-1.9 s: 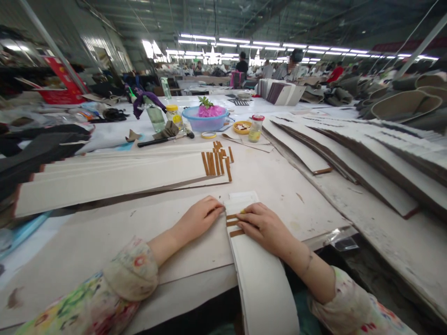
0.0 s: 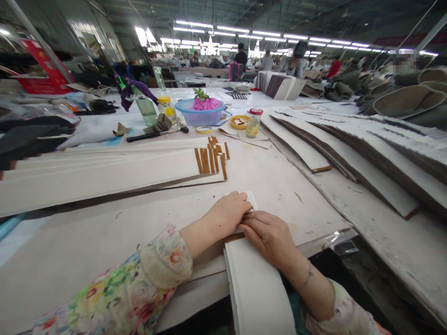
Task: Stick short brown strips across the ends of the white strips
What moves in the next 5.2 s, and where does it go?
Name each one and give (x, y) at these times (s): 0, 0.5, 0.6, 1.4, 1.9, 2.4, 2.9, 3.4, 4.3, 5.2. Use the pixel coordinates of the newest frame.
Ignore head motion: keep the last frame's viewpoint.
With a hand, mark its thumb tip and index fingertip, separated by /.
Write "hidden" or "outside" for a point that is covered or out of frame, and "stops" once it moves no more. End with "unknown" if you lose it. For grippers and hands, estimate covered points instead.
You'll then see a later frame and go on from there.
left hand: (249, 219)/(247, 218) (231, 213)/(237, 209) (229, 213)/(236, 209) (218, 218)/(227, 217) (211, 206)/(216, 207) (235, 194)/(234, 198) (238, 203)/(247, 197) (241, 203)/(245, 206) (236, 207)/(238, 203) (240, 210)/(245, 211)
right hand: (244, 227)/(241, 229) (237, 226)/(239, 213) (236, 225)/(238, 203) (233, 224)/(229, 213) (235, 223)/(231, 215) (239, 222)/(233, 216) (239, 222)/(234, 218) (241, 221)/(235, 220) (238, 221)/(237, 220) (247, 218)/(241, 219)

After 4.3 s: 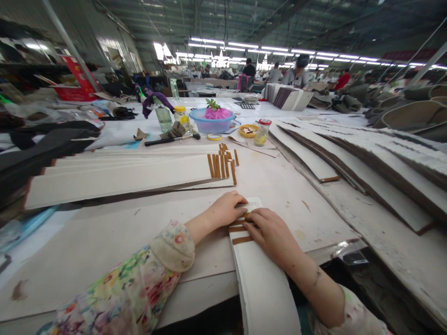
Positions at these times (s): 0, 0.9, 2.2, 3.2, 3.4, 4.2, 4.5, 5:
left hand: (245, 210)/(247, 207) (249, 214)/(254, 216) (236, 213)/(238, 216) (225, 222)/(232, 216) (225, 211)/(225, 214) (255, 200)/(247, 201) (254, 205)/(249, 204) (252, 208)/(256, 207)
right hand: (247, 224)/(246, 223) (256, 222)/(250, 222) (243, 215)/(245, 217) (239, 218)/(236, 217) (242, 217)/(239, 219) (247, 223)/(242, 224) (250, 222)/(244, 225) (250, 222)/(245, 227)

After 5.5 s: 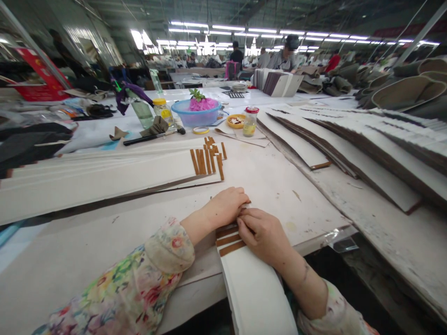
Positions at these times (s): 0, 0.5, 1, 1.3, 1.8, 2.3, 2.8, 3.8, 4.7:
bunch of white strips with brown ends: (251, 277) (251, 277) (251, 277) (251, 277) (251, 277) (251, 277) (255, 279) (228, 264) (223, 257)
left hand: (245, 206)/(248, 207) (239, 208)/(247, 207) (228, 210)/(230, 206) (229, 210)/(230, 210) (224, 212)/(224, 211) (214, 215)/(218, 212) (225, 253)/(216, 218) (227, 233)/(232, 213) (222, 231)/(227, 218)
right hand: (241, 221)/(239, 230) (241, 217)/(241, 217) (230, 220)/(234, 201) (229, 221)/(231, 209) (229, 220)/(231, 210) (232, 219)/(233, 204) (234, 216)/(235, 200) (247, 166)/(241, 178) (223, 186)/(234, 194)

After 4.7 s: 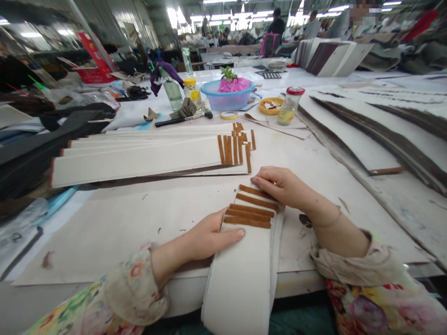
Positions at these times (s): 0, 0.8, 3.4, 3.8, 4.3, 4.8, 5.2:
bunch of white strips with brown ends: (244, 261) (246, 262) (183, 227) (180, 210) (125, 188) (148, 190) (144, 187)
large stack of brown-backed white strips: (148, 158) (148, 158) (148, 158) (148, 158) (148, 158) (148, 158) (133, 145)
left hand: (247, 233)/(253, 217) (249, 233)/(255, 220) (170, 233)/(169, 206) (178, 224)/(176, 195) (139, 184)/(141, 165) (156, 191)/(149, 169) (156, 190)/(148, 170)
right hand: (253, 181)/(264, 192) (250, 181)/(248, 188) unknown

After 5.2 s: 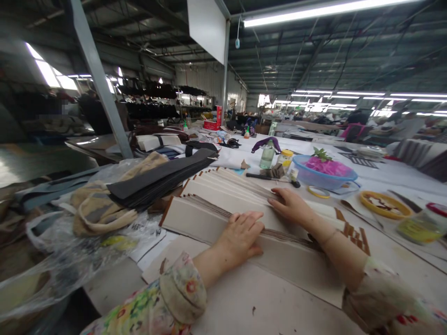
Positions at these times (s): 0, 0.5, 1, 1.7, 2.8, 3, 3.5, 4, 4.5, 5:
bunch of white strips with brown ends: (251, 243) (258, 250) (254, 248) (249, 261) (246, 264) (245, 268) (235, 280) (256, 263) (250, 250) (256, 259)
large stack of brown-backed white strips: (255, 200) (264, 205) (265, 206) hidden (260, 244) (258, 249) (249, 261) (263, 240) (253, 226) (255, 231)
left hand: (261, 253)/(263, 230) (261, 255)/(270, 229) (263, 256)/(270, 230) (277, 276)/(291, 249) (274, 286)/(275, 228) (272, 286)/(271, 231) (261, 299)/(267, 242) (271, 270)/(274, 223) (276, 271)/(275, 220) (272, 268)/(277, 227)
right hand: (269, 201)/(271, 192) (272, 221)/(271, 207) (270, 204)/(267, 198) unknown

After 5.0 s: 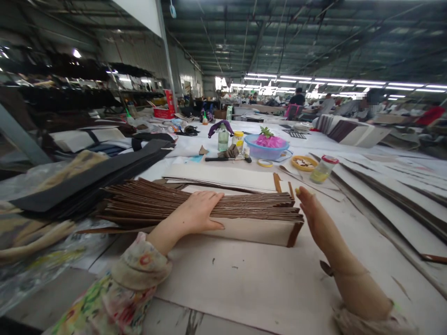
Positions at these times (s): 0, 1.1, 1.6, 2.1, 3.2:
bunch of white strips with brown ends: (210, 225) (240, 251) (238, 245) (241, 231) outside
large stack of brown-backed white strips: (210, 205) (243, 229) (241, 223) (245, 214) outside
left hand: (222, 227)/(225, 196) (103, 198)/(134, 191) (129, 187)/(151, 185) (159, 319)/(170, 293) outside
right hand: (309, 199)/(297, 188) (264, 253)/(258, 213) (260, 245)/(254, 205) (256, 234)/(251, 204) outside

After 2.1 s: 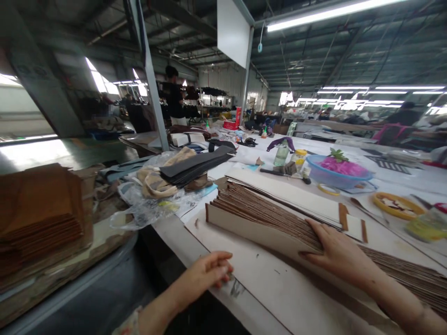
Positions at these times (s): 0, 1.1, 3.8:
bunch of white strips with brown ends: (290, 241) outside outside
large stack of brown-backed white strips: (297, 227) (268, 297) outside
left hand: (225, 261)/(229, 253) (215, 300)/(231, 297) unknown
right hand: (306, 249)/(306, 220) (247, 291)/(230, 268) outside

